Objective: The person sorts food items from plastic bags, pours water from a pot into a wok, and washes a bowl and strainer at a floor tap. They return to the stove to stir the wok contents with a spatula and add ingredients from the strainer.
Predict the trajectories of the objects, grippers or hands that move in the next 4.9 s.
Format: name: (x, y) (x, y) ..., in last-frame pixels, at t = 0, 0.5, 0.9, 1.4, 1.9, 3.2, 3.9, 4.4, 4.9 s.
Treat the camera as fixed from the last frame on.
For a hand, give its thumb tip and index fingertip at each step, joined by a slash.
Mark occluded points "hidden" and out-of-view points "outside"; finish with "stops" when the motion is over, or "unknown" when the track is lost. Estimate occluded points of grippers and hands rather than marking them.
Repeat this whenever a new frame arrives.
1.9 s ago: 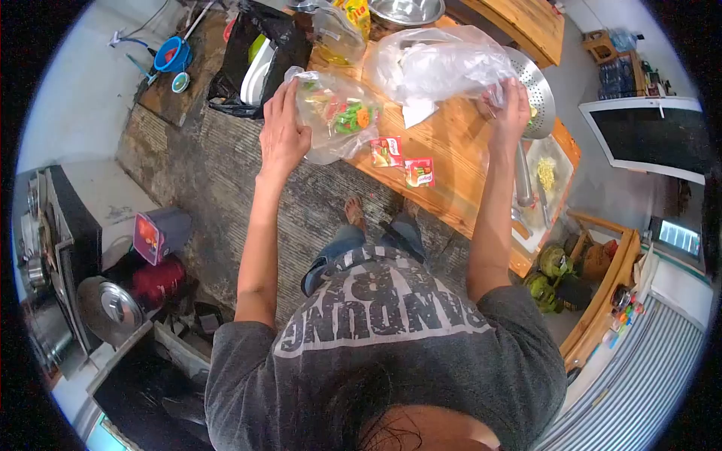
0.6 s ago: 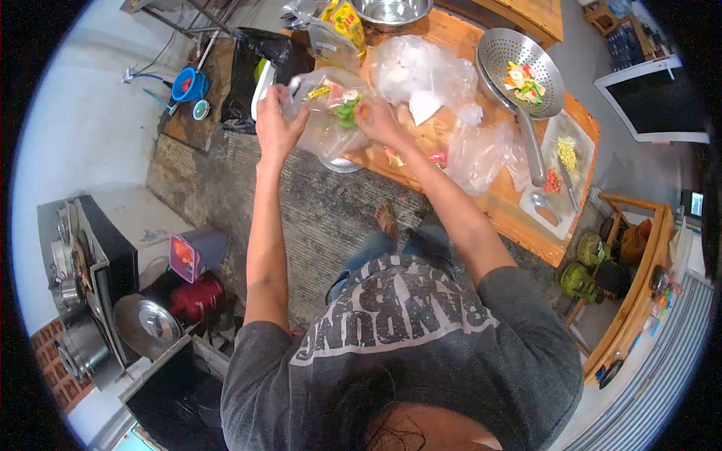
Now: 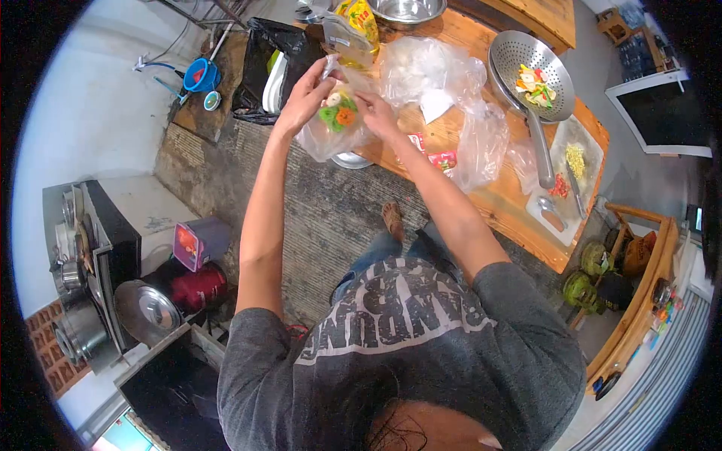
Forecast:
clear plastic bag of cut vegetables: (335, 117) (343, 100) (350, 105) (342, 105) (342, 105) (342, 105) (342, 105) hidden hidden
large white plastic bag: (431, 72) (431, 72) (431, 72) (447, 71) (459, 79) (455, 61) (455, 61) hidden hidden
thin translucent plastic bag: (481, 144) (481, 144) (483, 147) (474, 153) (437, 43) (430, 64) (430, 64) hidden hidden
left hand: (333, 78)/(341, 60) (273, 57)/(277, 36) (294, 74)/(286, 61) (434, 78)/(424, 58) (394, 69)/(391, 42) (415, 247)/(426, 223) (559, 342)/(564, 330) (654, 312)/(649, 311) (665, 295)/(662, 294)
right hand: (357, 102)/(356, 93) (387, 105)/(390, 87) (466, 137)/(498, 113) (493, 151)/(506, 132) (451, 52)/(468, 50) (474, 278)/(478, 259) (481, 375)/(477, 370) (548, 368)/(543, 366) (592, 372)/(589, 370)

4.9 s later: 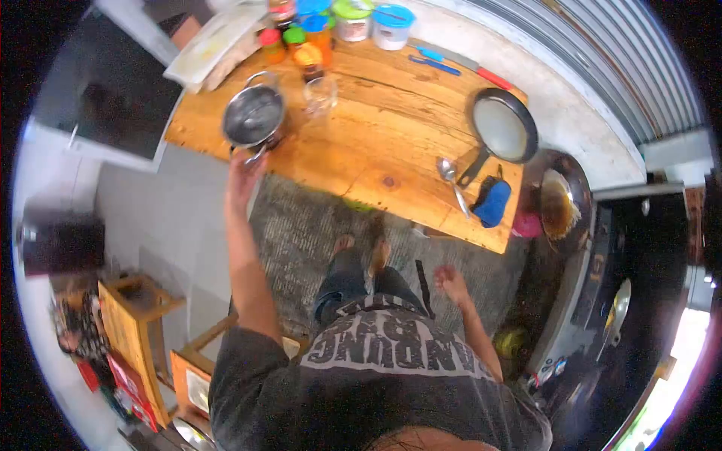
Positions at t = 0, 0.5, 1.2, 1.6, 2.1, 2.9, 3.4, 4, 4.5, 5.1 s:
two-handled steel pot: (254, 116) (255, 118) (452, 170) (562, 256) (606, 293) (629, 303) (625, 298) stops
metal spoon: hidden (264, 116) (264, 116) (264, 116) (264, 116) (630, 303) (623, 316) (617, 314) stops
left hand: (242, 153)/(250, 151) (242, 151)/(243, 140) (449, 243)/(445, 200) (561, 300)/(564, 283) (611, 309)/(610, 304) (631, 305)/(631, 303) stops
right hand: (439, 273)/(436, 274) (381, 236)/(381, 236) (461, 339)/(458, 339) (529, 376)/(527, 376) (613, 358)/(612, 359) (633, 318)/(634, 318) stops

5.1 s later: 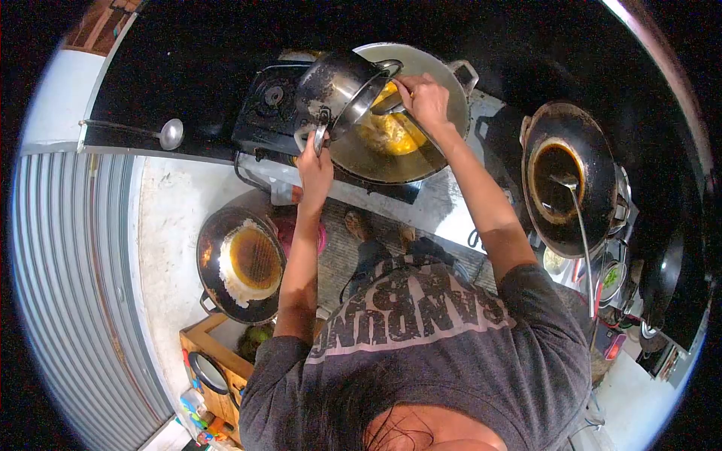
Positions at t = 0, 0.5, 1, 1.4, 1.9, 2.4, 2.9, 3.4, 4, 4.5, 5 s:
two-handled steel pot: (342, 94) (342, 88) (338, 83) (355, 104) (345, 110) (378, 213) (429, 306) (472, 330) (487, 327) (481, 322) (465, 321)
metal spoon: (393, 108) (392, 107) (389, 53) (416, 65) (398, 98) (343, 167) (370, 271) stops
handful of chopped garlic: (556, 260) (556, 260) (556, 260) (556, 260) (556, 260) (556, 260) (556, 260) (556, 260) (555, 261) (557, 264) (553, 279)
left hand: (322, 149)/(323, 133) (321, 150)/(317, 130) (315, 132)/(318, 126) (326, 142)/(321, 134) (328, 154)/(321, 147) (362, 279)/(355, 244) (407, 346)/(403, 323) (465, 367)/(457, 348) (483, 363)/(474, 346) (480, 361)/(468, 341) (459, 362)/(450, 342)
right hand: (397, 85)/(400, 79) (396, 84)/(399, 79) (395, 64)/(397, 60) (426, 78)/(425, 70) (435, 113)/(434, 103) (420, 268)/(445, 259) (527, 313)/(537, 305) (547, 252)/(560, 245) (545, 263)/(548, 258) (557, 259)/(556, 255) (565, 251)/(562, 253)

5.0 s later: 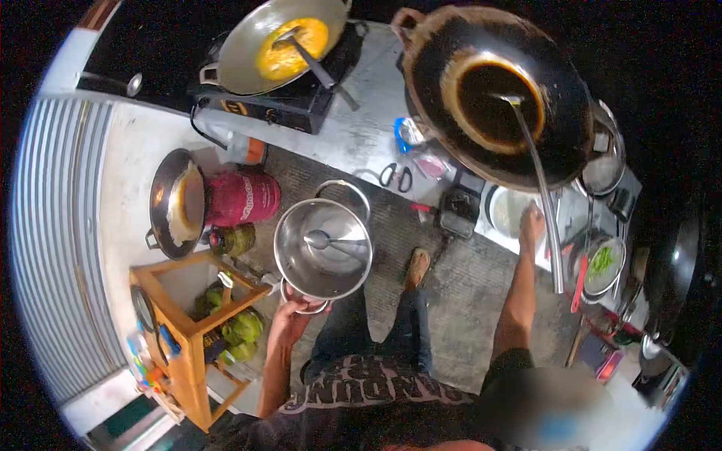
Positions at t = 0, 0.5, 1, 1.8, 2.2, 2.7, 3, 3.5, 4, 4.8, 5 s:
two-handled steel pot: (323, 248) (239, 212) (222, 213) (289, 227) (281, 224) (235, 223) (202, 221) (193, 212) (200, 227) (197, 216) (197, 219)
metal spatula with dark handle: (308, 59) (308, 59) (308, 59) (308, 59) (308, 59) (308, 59) (308, 59) (308, 59) (300, 49) (282, 64) (287, 64)
handful of chopped garlic: (487, 216) (448, 226) (310, 169) (520, 219) (513, 219) (505, 218) stops
left hand: (303, 304)/(303, 275) (219, 266)/(222, 239) (205, 258)/(210, 238) (256, 272)/(265, 255) (259, 276)/(260, 251) (219, 277)/(221, 248) (191, 275)/(192, 248) (184, 263)/(188, 241) (195, 275)/(197, 253) (190, 262)/(195, 244) (191, 266)/(194, 247)
right hand: (530, 203)/(527, 208) (476, 201)/(465, 208) (321, 140)/(319, 158) (521, 213)/(526, 211) (509, 208)/(516, 202) (520, 217)/(526, 209) (487, 269)/(517, 273) (375, 294)/(385, 280) (305, 85)/(303, 46) (272, 82)/(267, 63) (283, 89)/(279, 69)

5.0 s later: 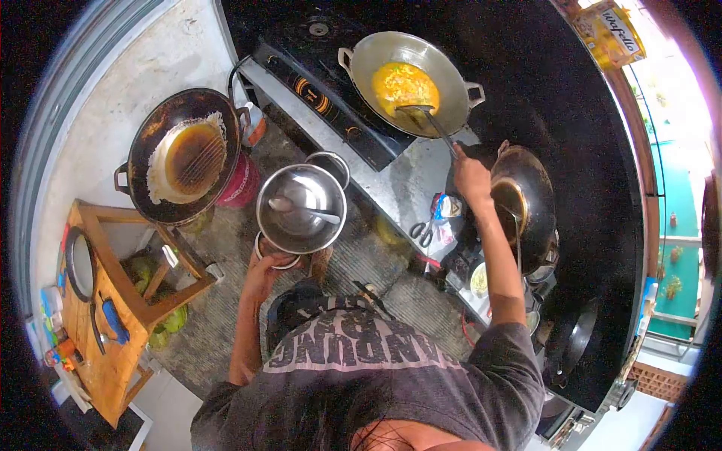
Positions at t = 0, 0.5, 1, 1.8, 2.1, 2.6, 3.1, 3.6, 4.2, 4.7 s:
two-handled steel pot: (301, 209) (301, 212) (306, 216) (311, 219) (308, 218) (301, 217) (309, 217) stops
metal spatula with dark handle: (438, 129) (435, 103) (426, 111) (434, 133) (418, 114) (453, 100) (432, 116) (427, 116) (460, 112) (433, 116)
left hand: (274, 257)/(272, 235) (274, 262)/(272, 239) (277, 266)/(274, 243) (280, 266)/(279, 240) (278, 268)/(276, 243) (273, 268)/(271, 242) (278, 266)/(276, 240) (284, 269)/(284, 242) stops
right hand: (458, 164)/(458, 146) (447, 138)/(450, 121) (441, 137)/(445, 134) (455, 166)/(454, 151) (431, 146)/(433, 134) (458, 131)/(462, 123) (445, 138)/(443, 144) (447, 151)/(447, 142) (467, 142)/(470, 140) (447, 136)/(448, 145)

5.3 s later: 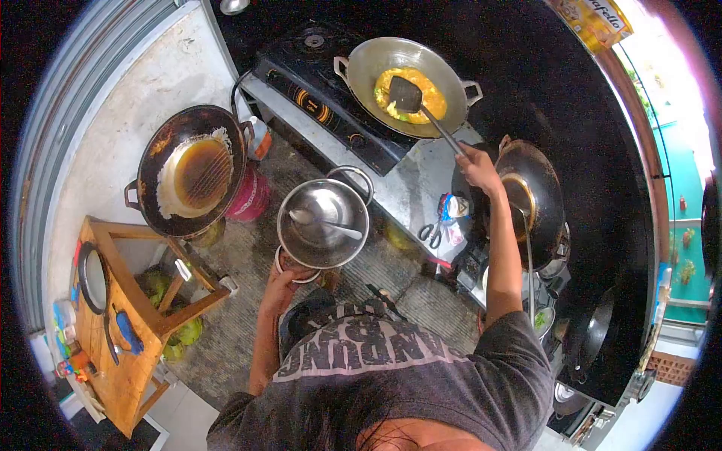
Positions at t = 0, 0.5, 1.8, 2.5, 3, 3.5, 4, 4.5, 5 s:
two-handled steel pot: (324, 223) (317, 226) (327, 222) (320, 227) (314, 226) (328, 221) (331, 226) (333, 224) (351, 229)
metal spatula with dark handle: (432, 121) (462, 114) (425, 112) (436, 92) (435, 105) (447, 125) (438, 113) (432, 119) (435, 126)
left hand: (296, 274)/(294, 249) (291, 275)/(289, 252) (297, 270)/(295, 246) (294, 278)/(291, 250) (289, 278)/(286, 252) (295, 270)/(295, 245) (300, 275)/(299, 248) (302, 273)/(302, 246) (315, 276)/(315, 247)
right hand: (460, 157)/(458, 144) (468, 144)/(474, 139) (437, 149)/(440, 139) (444, 124)/(446, 106) (469, 139)/(457, 119) (476, 164)/(470, 143) (457, 151)/(453, 127) (447, 163)/(443, 139) (452, 174)/(449, 151)

